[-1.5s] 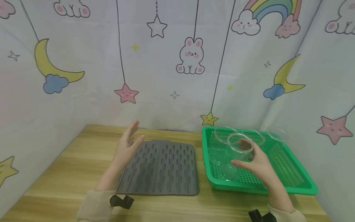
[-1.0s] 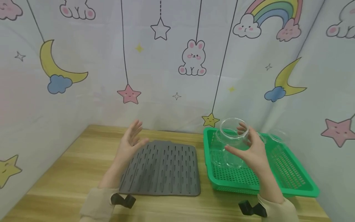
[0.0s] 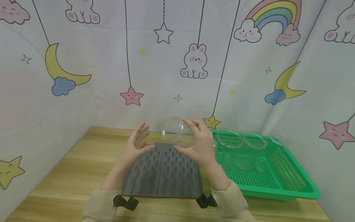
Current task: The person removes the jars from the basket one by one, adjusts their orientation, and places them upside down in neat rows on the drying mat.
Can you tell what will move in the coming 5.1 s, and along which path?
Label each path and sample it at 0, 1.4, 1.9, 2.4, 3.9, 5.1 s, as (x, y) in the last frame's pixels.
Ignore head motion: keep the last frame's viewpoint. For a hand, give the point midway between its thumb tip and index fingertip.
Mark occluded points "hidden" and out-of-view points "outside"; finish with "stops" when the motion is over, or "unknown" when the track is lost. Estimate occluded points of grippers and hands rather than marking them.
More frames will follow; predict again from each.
clear plastic jar: (187, 136) (175, 149) (166, 142) (162, 134) (162, 133) (151, 135)
left hand: (148, 133) (153, 141) (142, 136) (137, 130) (140, 133) (125, 139)
right hand: (177, 133) (157, 147) (179, 130) (188, 129) (180, 127) (153, 123)

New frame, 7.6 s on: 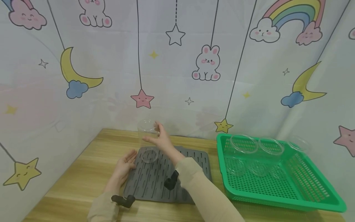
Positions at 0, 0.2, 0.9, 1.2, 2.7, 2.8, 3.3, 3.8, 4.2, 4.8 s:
clear plastic jar: (289, 159) (289, 159) (289, 159) (289, 159) (289, 159) (289, 159) (289, 159) (287, 158) (290, 157) (300, 151)
right hand: (148, 128) (148, 127) (157, 123) (170, 120) (299, 139) (297, 143) (290, 147) (284, 149) (286, 147) (296, 135)

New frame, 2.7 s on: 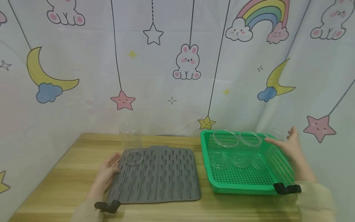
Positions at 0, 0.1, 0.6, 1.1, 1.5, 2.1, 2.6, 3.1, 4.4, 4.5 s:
clear plastic jar: (266, 150) (266, 150) (266, 150) (265, 149) (267, 148) (275, 141) (277, 127) (252, 118) (177, 148) (175, 149)
right hand: (275, 131) (273, 135) (268, 139) (263, 141) (264, 140) (272, 128) (273, 117) (241, 112) (159, 148) (158, 149)

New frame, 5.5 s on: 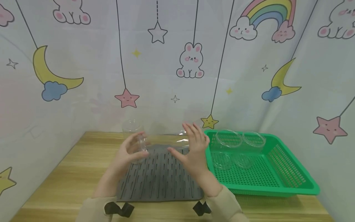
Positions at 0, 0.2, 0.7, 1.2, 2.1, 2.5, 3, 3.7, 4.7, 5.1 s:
clear plastic jar: (166, 140) (165, 135) (165, 133) (167, 135) (167, 136) (164, 138) (161, 141) (157, 143) stops
left hand: (145, 141) (141, 138) (140, 137) (144, 139) (133, 137) (120, 138) (119, 145) (119, 155) unknown
right hand: (171, 135) (183, 129) (186, 130) (183, 131) (179, 125) (169, 128) (160, 132) (157, 133) (153, 132) (152, 131)

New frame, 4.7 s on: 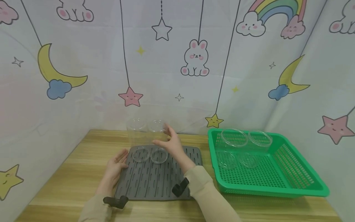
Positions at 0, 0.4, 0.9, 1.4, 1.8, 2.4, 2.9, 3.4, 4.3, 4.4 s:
right hand: (157, 130) (156, 130) (160, 127) (176, 121) (203, 126) (246, 127) (263, 133) (256, 142) (252, 141) (253, 142)

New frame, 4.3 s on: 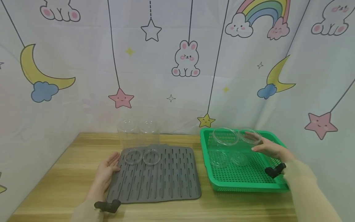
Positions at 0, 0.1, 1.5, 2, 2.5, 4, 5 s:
clear plastic jar: (245, 147) (245, 147) (261, 126) (254, 121) (232, 116) (172, 149) (172, 147)
left hand: (116, 160) (116, 160) (112, 154) (107, 141) (113, 133) (156, 145) (157, 147)
right hand: (242, 140) (243, 140) (255, 121) (248, 113) (227, 113) (161, 149) (166, 147)

